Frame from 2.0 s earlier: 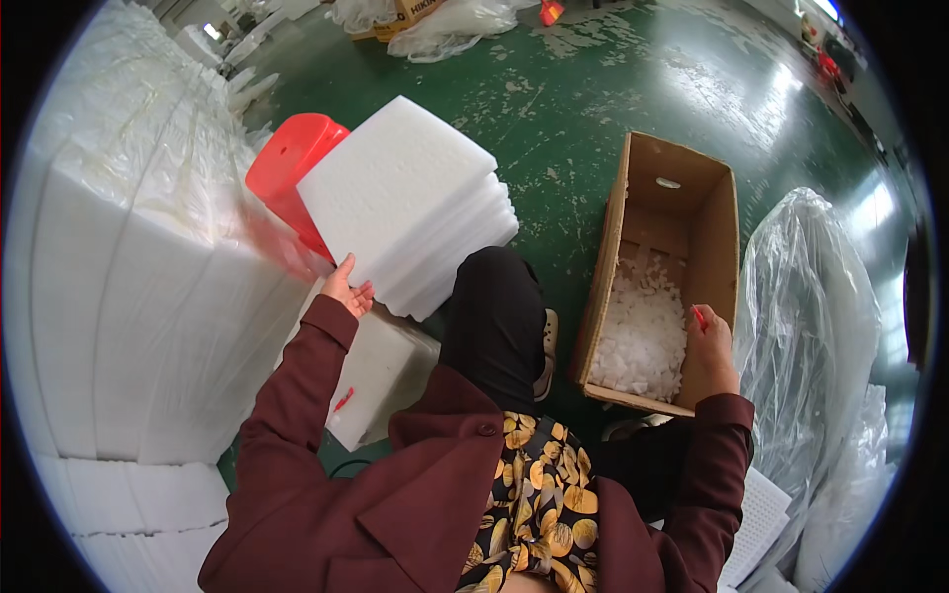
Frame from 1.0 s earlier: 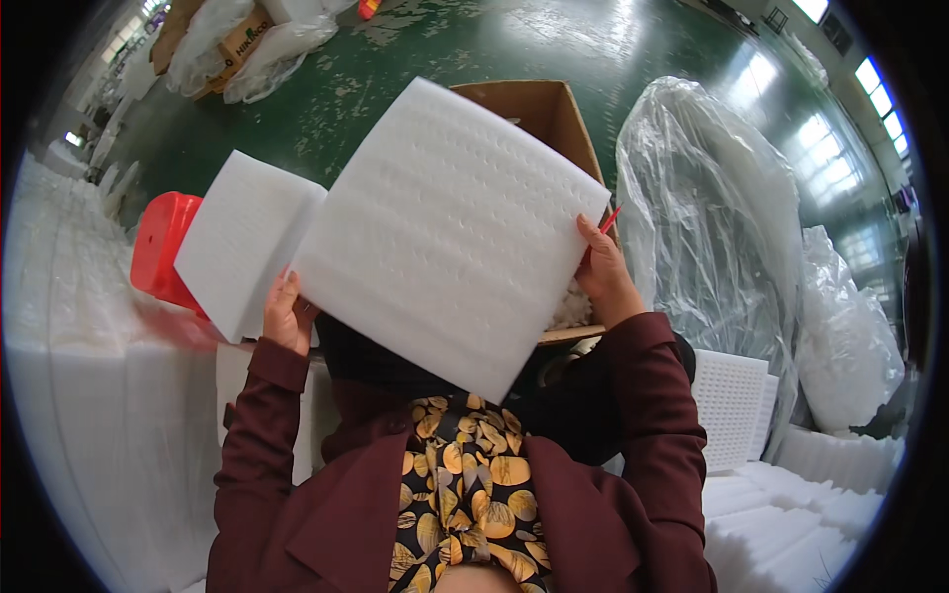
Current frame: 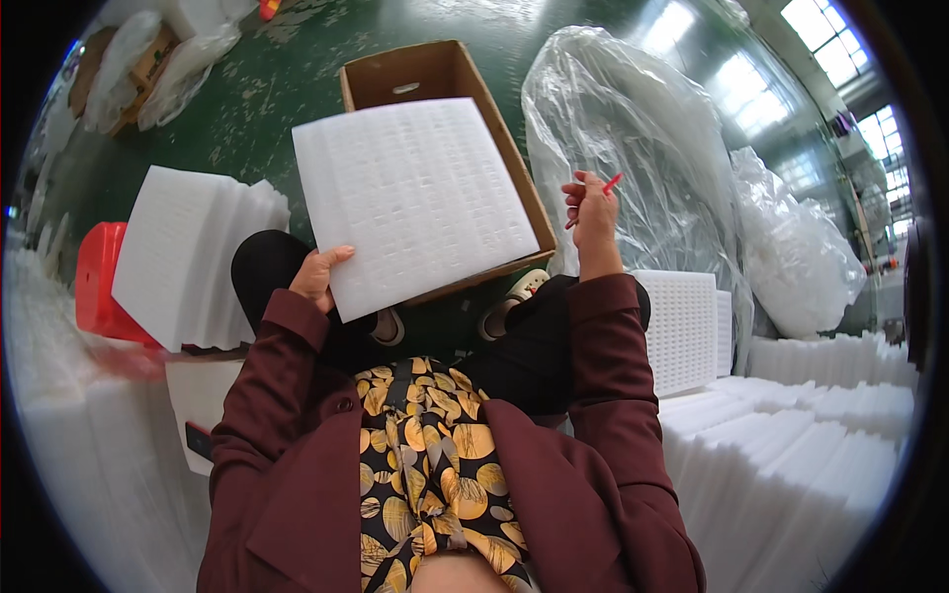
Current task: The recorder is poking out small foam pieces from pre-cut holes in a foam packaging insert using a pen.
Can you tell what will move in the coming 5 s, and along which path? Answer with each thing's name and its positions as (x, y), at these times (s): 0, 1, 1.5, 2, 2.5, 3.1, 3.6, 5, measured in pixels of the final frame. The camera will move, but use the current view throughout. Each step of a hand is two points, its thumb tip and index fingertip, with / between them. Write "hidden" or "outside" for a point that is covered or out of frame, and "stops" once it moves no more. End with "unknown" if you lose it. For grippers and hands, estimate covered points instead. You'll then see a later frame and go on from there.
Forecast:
white pre-cut foam sheet: (412, 200) (397, 173) (418, 199) (433, 208) (439, 223) (434, 210) (380, 156) (444, 212)
red pen: (599, 196) (533, 258) (528, 293) (534, 301) (522, 280) (494, 253) (426, 275) (487, 268)
brown cardboard box with foam scraps: (437, 148) (450, 198) (346, 202) stops
left hand: (351, 253)/(355, 247) (331, 228)/(345, 222) (341, 237)/(361, 236) (350, 244)/(366, 242) (368, 256)/(376, 257) (378, 246)/(382, 244) (374, 171)/(370, 153) (382, 259)/(382, 252)
right hand: (595, 175)/(580, 174) (523, 258)/(517, 264) (520, 272)/(498, 275) (542, 274)/(512, 276) (548, 251)/(496, 271) (485, 229)/(475, 258) (423, 240)/(424, 197) (469, 247)/(471, 272)

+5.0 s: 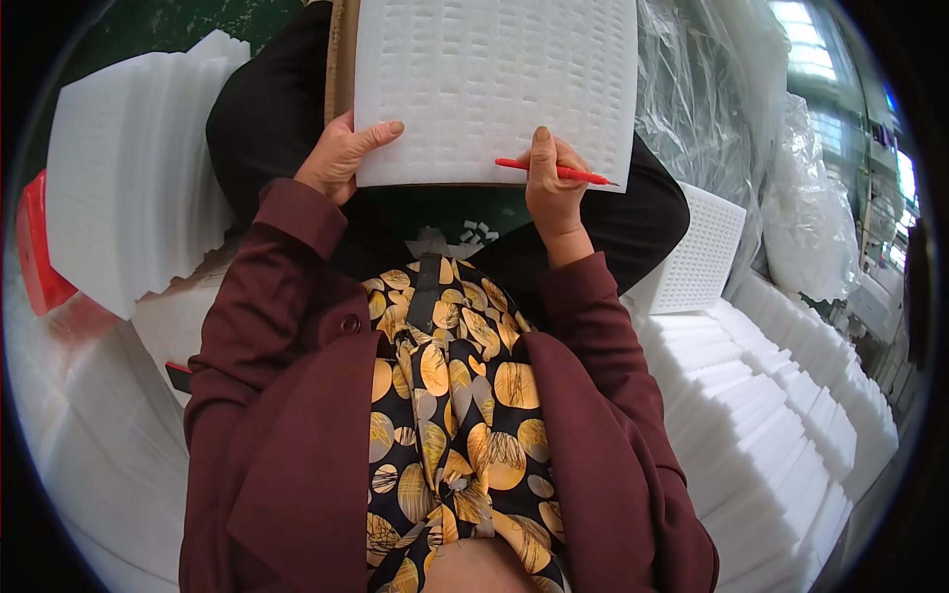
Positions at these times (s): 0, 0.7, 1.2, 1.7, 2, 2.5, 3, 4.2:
red pen: (556, 170) (527, 162) (562, 148) (572, 149) (574, 148) (515, 141) hidden (550, 170)
right hand: (535, 137)/(532, 170) (520, 124)/(520, 152) (535, 109)/(531, 139) (536, 113)/(530, 144) (561, 111)/(547, 140) (508, 107)/(508, 133) unknown

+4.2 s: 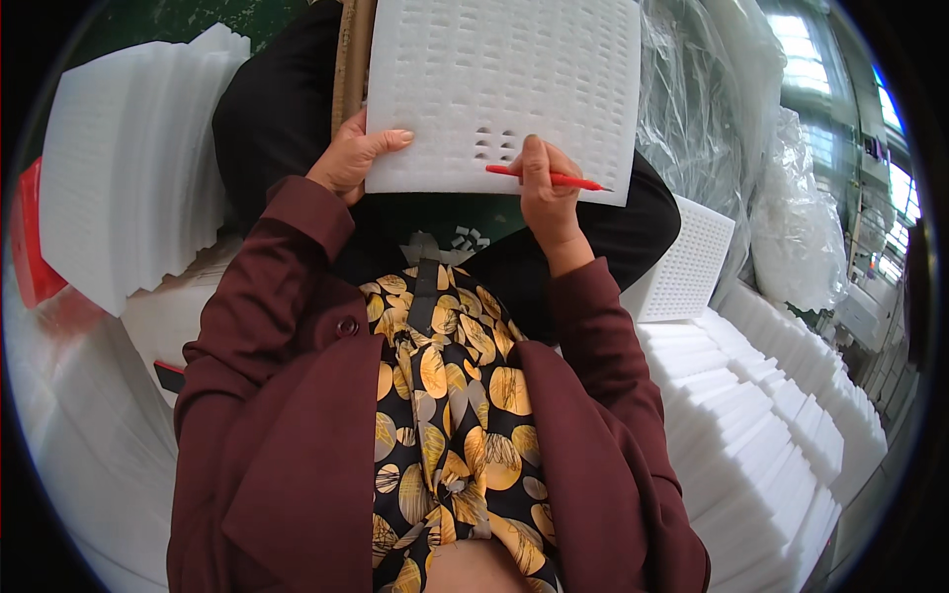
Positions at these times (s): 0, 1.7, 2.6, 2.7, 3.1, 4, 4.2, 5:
red pen: (547, 178) (505, 170) (500, 128) (536, 127) (517, 119) (479, 106) (485, 121) (458, 157)
right hand: (505, 141)/(506, 168) (480, 135)/(486, 162) (485, 101)/(483, 130) (491, 94)/(488, 124) (480, 87)/(484, 117) (456, 76)/(460, 106) (461, 82)/(465, 114) (439, 120)/(452, 142)

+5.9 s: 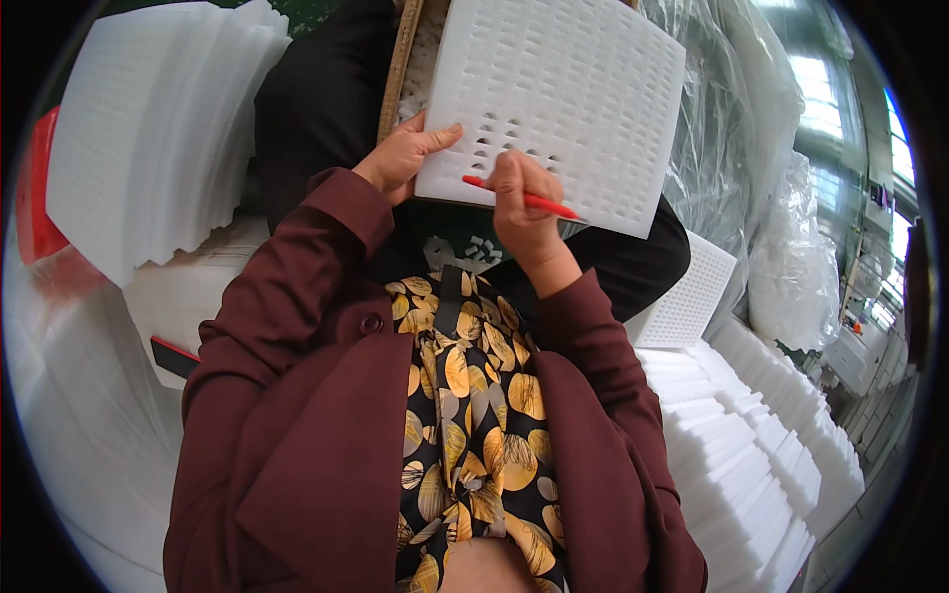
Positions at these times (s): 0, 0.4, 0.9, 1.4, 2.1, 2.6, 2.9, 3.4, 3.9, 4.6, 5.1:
red pen: (523, 199) (510, 183) (495, 164) (542, 147) (530, 123) (561, 145) (577, 158) (548, 169) (566, 171) (566, 160) (590, 165)
left hand: (458, 130)/(465, 124) (458, 128)/(468, 127) (452, 117)/(475, 128) (448, 114)/(470, 120) (453, 126)/(466, 122) (466, 143)/(462, 122) (460, 147)/(460, 124) (454, 150)/(456, 126) stops
right hand: (483, 162)/(494, 188) (476, 150)/(482, 174) (484, 131)/(481, 154) (498, 108)/(490, 137) (520, 85)/(508, 121) unknown

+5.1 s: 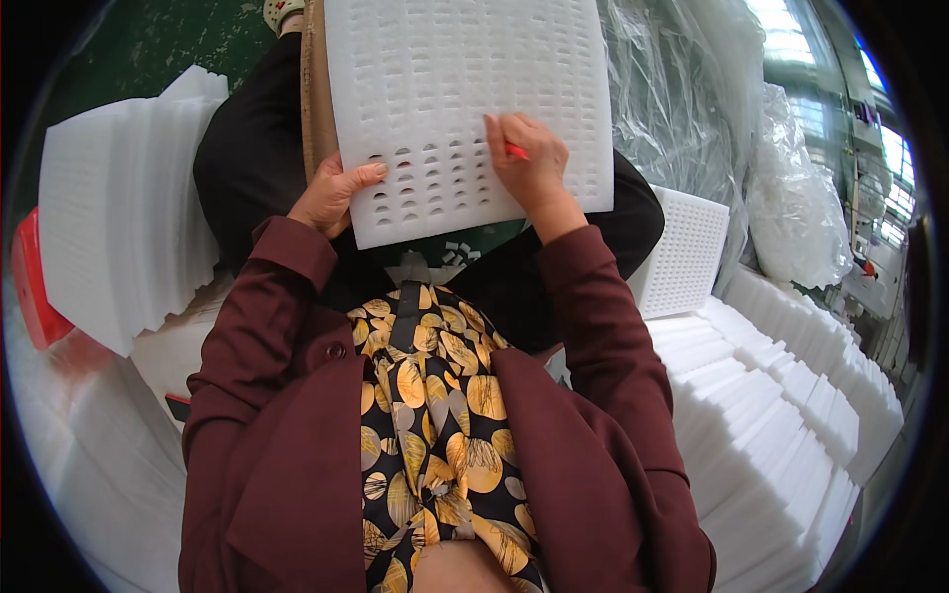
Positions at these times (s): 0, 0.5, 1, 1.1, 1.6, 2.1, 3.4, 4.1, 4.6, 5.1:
red pen: (515, 150) (519, 123) (532, 163) (521, 155) (558, 167) (542, 187) (510, 123) (451, 125) (441, 124) (547, 116)
right hand: (522, 110)/(518, 145) (511, 102)/(516, 133) (534, 123)/(523, 155) (503, 125)/(510, 154) (530, 140)/(530, 165) (514, 162)/(520, 184) (493, 97)/(490, 126) (426, 106)/(442, 135) (404, 98)/(413, 132) (544, 83)/(524, 113)

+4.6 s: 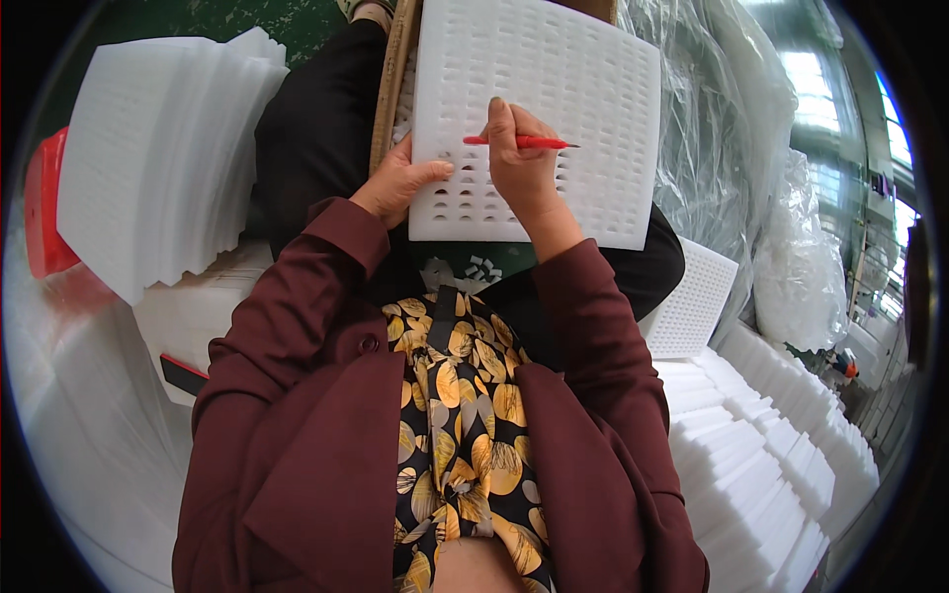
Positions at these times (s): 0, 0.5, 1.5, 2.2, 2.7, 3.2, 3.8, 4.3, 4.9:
red pen: (520, 141) (611, 154) (574, 143) (519, 140) (519, 137) (615, 145) (610, 141) (541, 129) (524, 123)
right hand: (492, 108)/(492, 142) (615, 124)/(591, 147) (564, 120)/(560, 148) (502, 111)/(513, 145) (487, 101)/(496, 137) (611, 115)/(594, 135) (583, 106)/(570, 127) (542, 101)/(540, 132) (509, 92)/(512, 129)

